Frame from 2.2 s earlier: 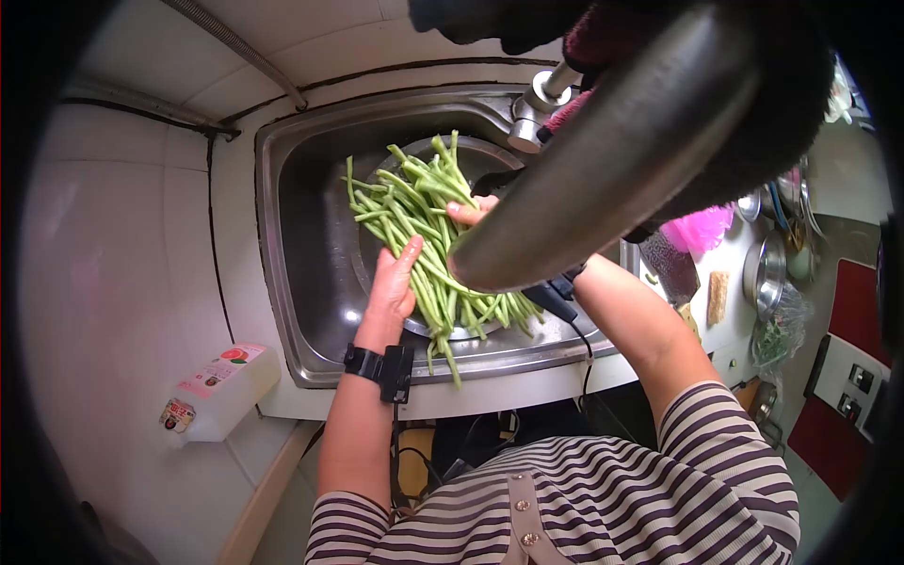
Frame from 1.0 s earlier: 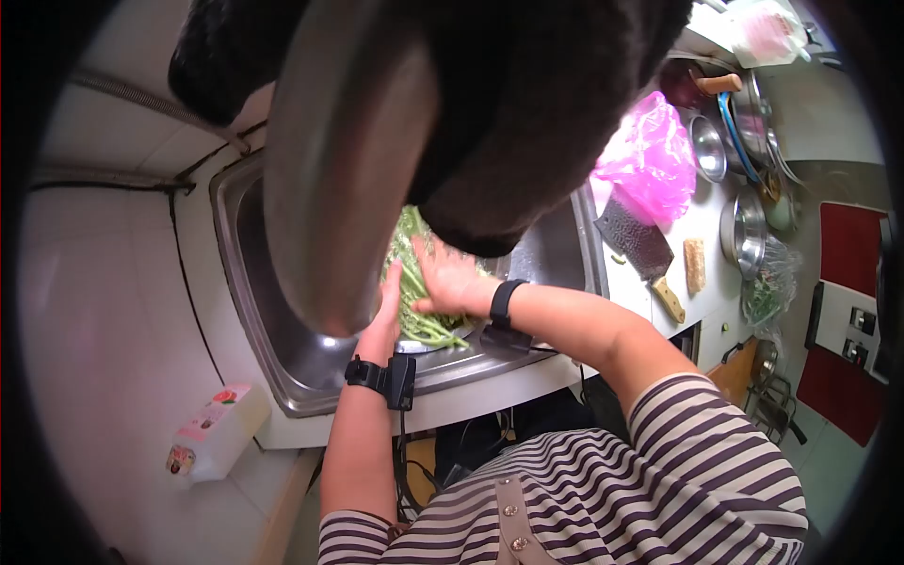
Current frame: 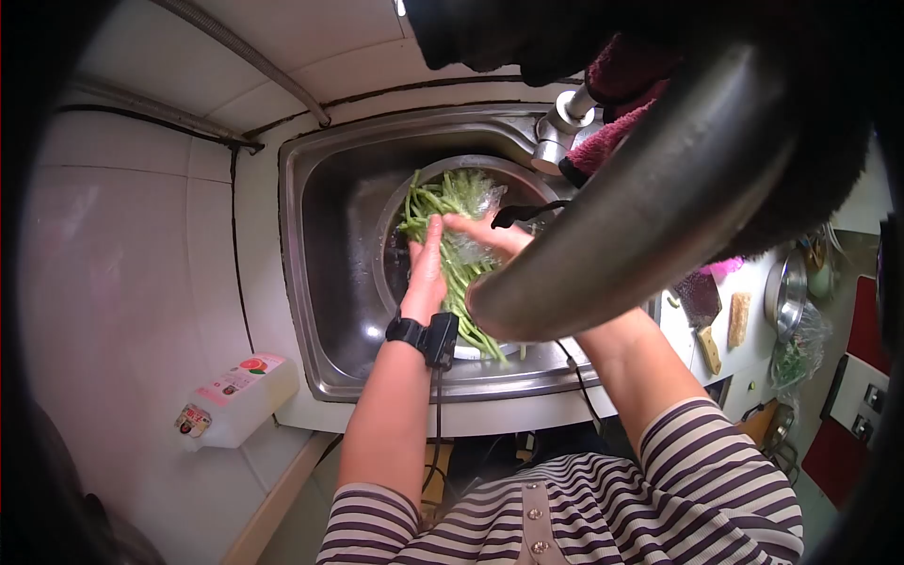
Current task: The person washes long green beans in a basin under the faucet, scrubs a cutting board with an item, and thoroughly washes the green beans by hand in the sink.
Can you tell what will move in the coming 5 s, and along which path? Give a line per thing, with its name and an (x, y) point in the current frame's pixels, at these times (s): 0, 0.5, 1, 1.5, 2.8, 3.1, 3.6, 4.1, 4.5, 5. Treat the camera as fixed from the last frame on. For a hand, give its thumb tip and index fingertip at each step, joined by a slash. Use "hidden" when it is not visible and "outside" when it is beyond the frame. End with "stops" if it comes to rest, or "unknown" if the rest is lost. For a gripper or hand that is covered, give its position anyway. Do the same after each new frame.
bunch of long green beans: (455, 254) (459, 263) (460, 248) (466, 264) (467, 245) (461, 245) (466, 261) (463, 261) (467, 254) (469, 239)
left hand: (434, 219)/(428, 220) (428, 259)/(428, 241) (471, 278)/(436, 262) (470, 285)/(444, 291) (489, 325)/(454, 267) (485, 334)/(468, 314) (461, 297)/(436, 284) (461, 252)/(467, 247) (447, 265)/(444, 257) (477, 269)/(428, 240)
right hand: (456, 228)/(454, 208) (493, 222)/(492, 201) (478, 307)/(474, 257) (487, 281)/(513, 238) (514, 311)/(488, 258) (494, 330)/(507, 278) (519, 284)/(517, 251) (469, 268)/(464, 236) (518, 239)/(534, 232) (478, 297)/(467, 268)

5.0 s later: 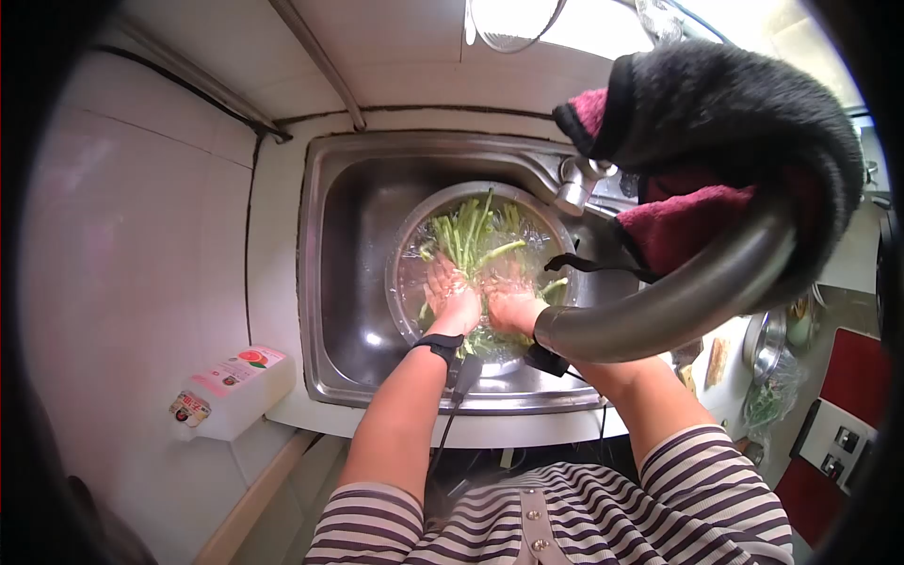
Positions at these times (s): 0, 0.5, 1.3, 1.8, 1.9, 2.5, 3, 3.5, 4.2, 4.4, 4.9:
bunch of long green beans: (477, 261) (470, 275) (476, 276) (477, 283) (478, 278) (480, 296) (473, 272) (477, 288) (470, 280) (472, 292) (475, 281)
left hand: (481, 291)/(438, 257) (452, 227)/(452, 228) (475, 297)/(431, 278) (451, 266)/(441, 266) (463, 262)/(461, 265) (452, 298)/(445, 282) (481, 288)/(440, 266) (490, 299)/(457, 264) (483, 286)/(468, 278) (472, 296)/(471, 283) (483, 337)/(439, 289)
right hand: (481, 317)/(473, 288) (456, 243)/(472, 227) (495, 325)/(503, 260) (500, 265)/(516, 248) (482, 275)/(496, 266) (527, 277)/(525, 261) (479, 298)/(494, 278) (449, 269)/(464, 253) (478, 302)/(479, 279) (483, 299)/(476, 283) (506, 362)/(508, 297)

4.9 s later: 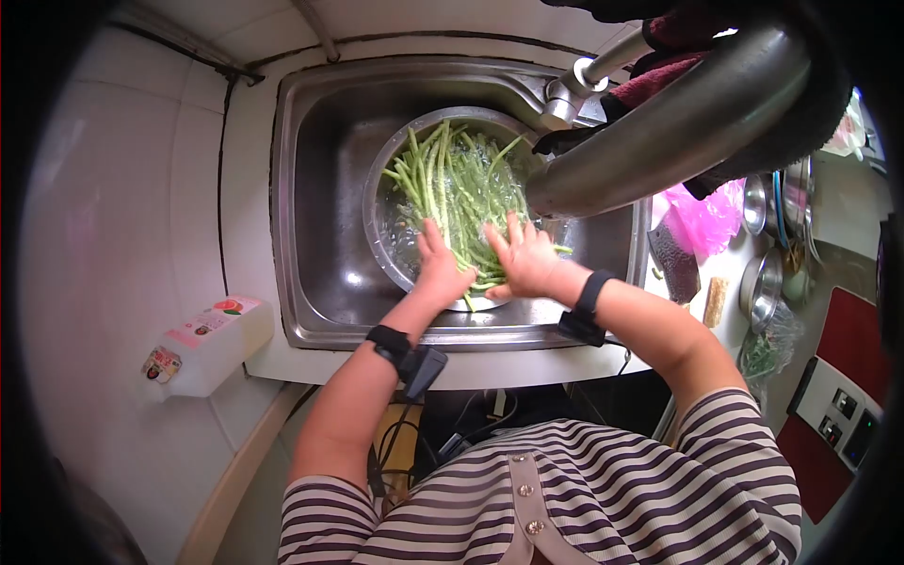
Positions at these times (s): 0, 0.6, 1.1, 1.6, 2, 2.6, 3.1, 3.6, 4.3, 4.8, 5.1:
bunch of long green beans: (459, 209) (463, 208) (451, 205) (454, 245) (453, 254) (454, 263) (455, 267) (454, 267) (417, 294) (386, 306) (381, 309)
left hand: (470, 269)/(420, 220) (444, 203)/(392, 200) (446, 196)/(461, 196) (433, 239)/(454, 216) (432, 235)/(454, 217) (413, 239)/(457, 220) (407, 240)/(448, 213) (415, 247)/(459, 219) (353, 279)/(408, 236) (322, 298)/(375, 244) (303, 308)/(380, 257)
right hand: (495, 294)/(494, 225) (483, 201)/(506, 177) (448, 214)/(436, 192) (445, 261)/(470, 181) (442, 287)/(481, 181) (453, 252)/(482, 186) (452, 279)/(461, 205) (444, 316)/(467, 209) (447, 248)/(428, 220) (410, 279)/(393, 250) (427, 194)/(416, 178)

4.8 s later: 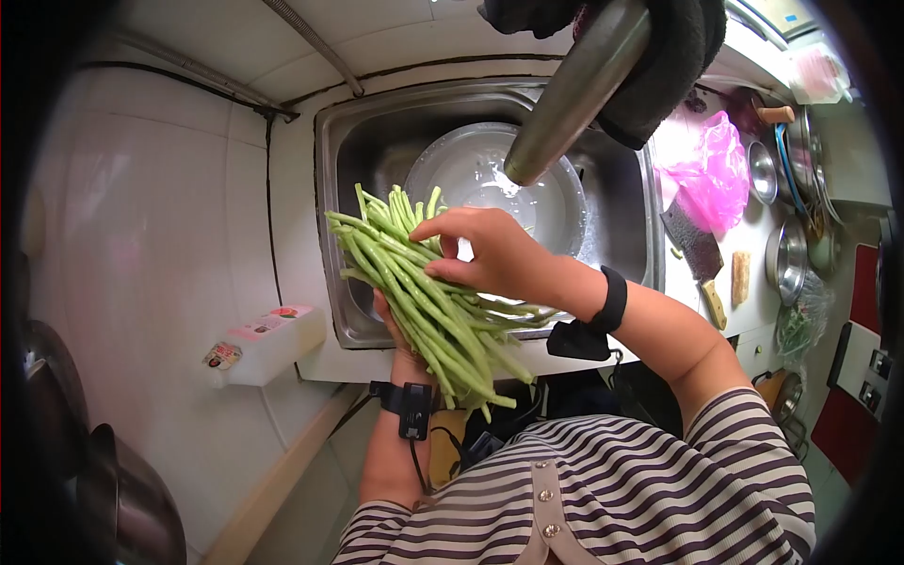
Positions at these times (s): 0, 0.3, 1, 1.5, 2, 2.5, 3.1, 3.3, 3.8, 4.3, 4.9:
bunch of long green beans: (424, 297) (420, 301) (426, 308) (443, 308) (446, 311) (442, 309) (431, 312) (427, 311) (429, 307) (423, 304) (412, 316)
large round steel basin: (494, 212) (494, 212) (494, 212) (494, 212) (494, 212) (494, 212) (494, 212) (494, 212) (494, 212) (494, 212) (471, 212)
single long green bean: hidden hidden hidden (520, 166) (497, 208) (516, 226) (496, 244) (479, 245) (509, 244) (583, 175) (540, 179)
left hand: (368, 290)/(411, 246) (351, 304)/(416, 256) (347, 313)/(425, 270) (369, 310)/(447, 270) (374, 311)/(458, 272) (381, 309)/(449, 270) (360, 314)/(446, 273) (359, 313)/(441, 273) (365, 308)/(441, 267) (356, 300)/(433, 260) (341, 313)/(415, 271)
right hand: (439, 265)/(423, 241) (452, 201)/(442, 188) (499, 250)/(501, 251) (537, 220)/(537, 203) (518, 220)/(522, 224) (568, 215)/(561, 194) (542, 239)/(549, 236) (513, 238)/(508, 234) (530, 249)/(533, 243) (583, 200)/(585, 206) (528, 191)/(532, 160)

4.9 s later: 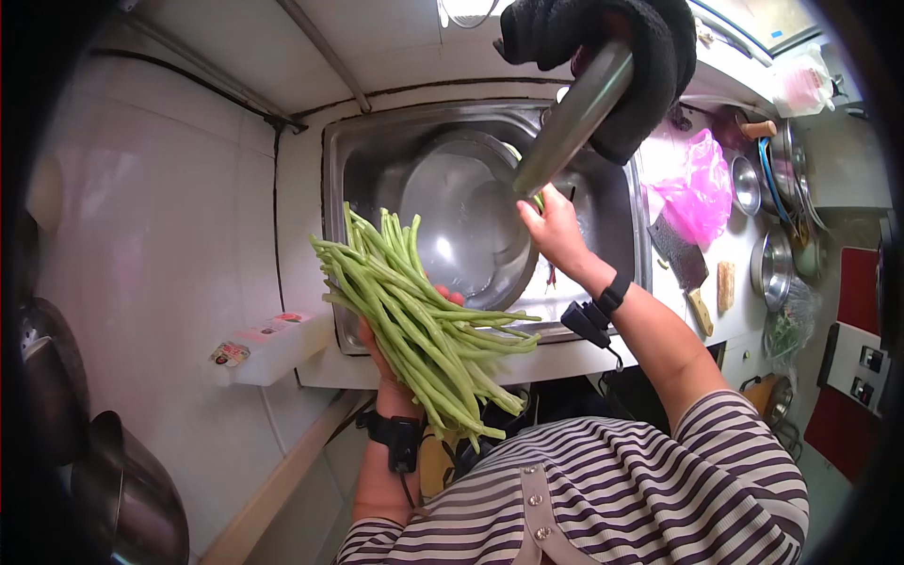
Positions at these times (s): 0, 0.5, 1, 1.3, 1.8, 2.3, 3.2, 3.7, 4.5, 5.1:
bunch of long green beans: (415, 319) (414, 325) (418, 331) (418, 326) (442, 274) (468, 232) (477, 235) stops
large round steel basin: (469, 226) (489, 242) (464, 228) (459, 217) (458, 220) (480, 227) stops
single long green bean: (534, 195) (445, 231) (461, 236) (488, 161) (533, 201) hidden hidden hidden hidden hidden
left hand: (349, 314)/(419, 277) (349, 318)/(418, 285) (350, 330)/(420, 291) (356, 322)/(422, 284) (391, 254)/(449, 232) (446, 227)/(439, 233) (443, 308)/(438, 314) (436, 307)/(436, 310) stops
right hand: (523, 206)/(526, 177) (519, 238)/(488, 216) (522, 226)/(504, 191) (524, 190)/(520, 171) (548, 204)/(544, 200) (514, 215)/(516, 207) (573, 166)/(570, 152) (574, 165)/(569, 151) (575, 167)/(571, 151) (491, 247)/(498, 236)

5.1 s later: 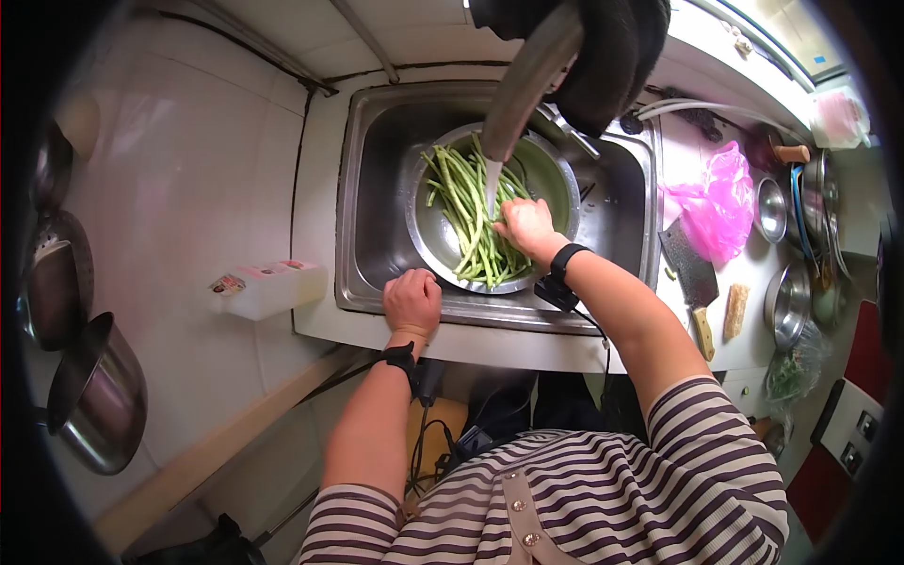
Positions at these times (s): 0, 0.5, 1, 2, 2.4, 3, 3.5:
left hand: (429, 279)/(431, 281) (429, 280)/(431, 281) (453, 281)/(453, 271) (517, 253)/(519, 251) (527, 291)/(527, 262) (457, 371)/(460, 378) (385, 388)/(388, 401)
right hand: (499, 228)/(508, 218) (523, 236)/(535, 247) (554, 285)/(560, 279) (594, 258)/(586, 265) (584, 293)/(565, 282) (482, 389)/(464, 364) (546, 369)/(538, 355)

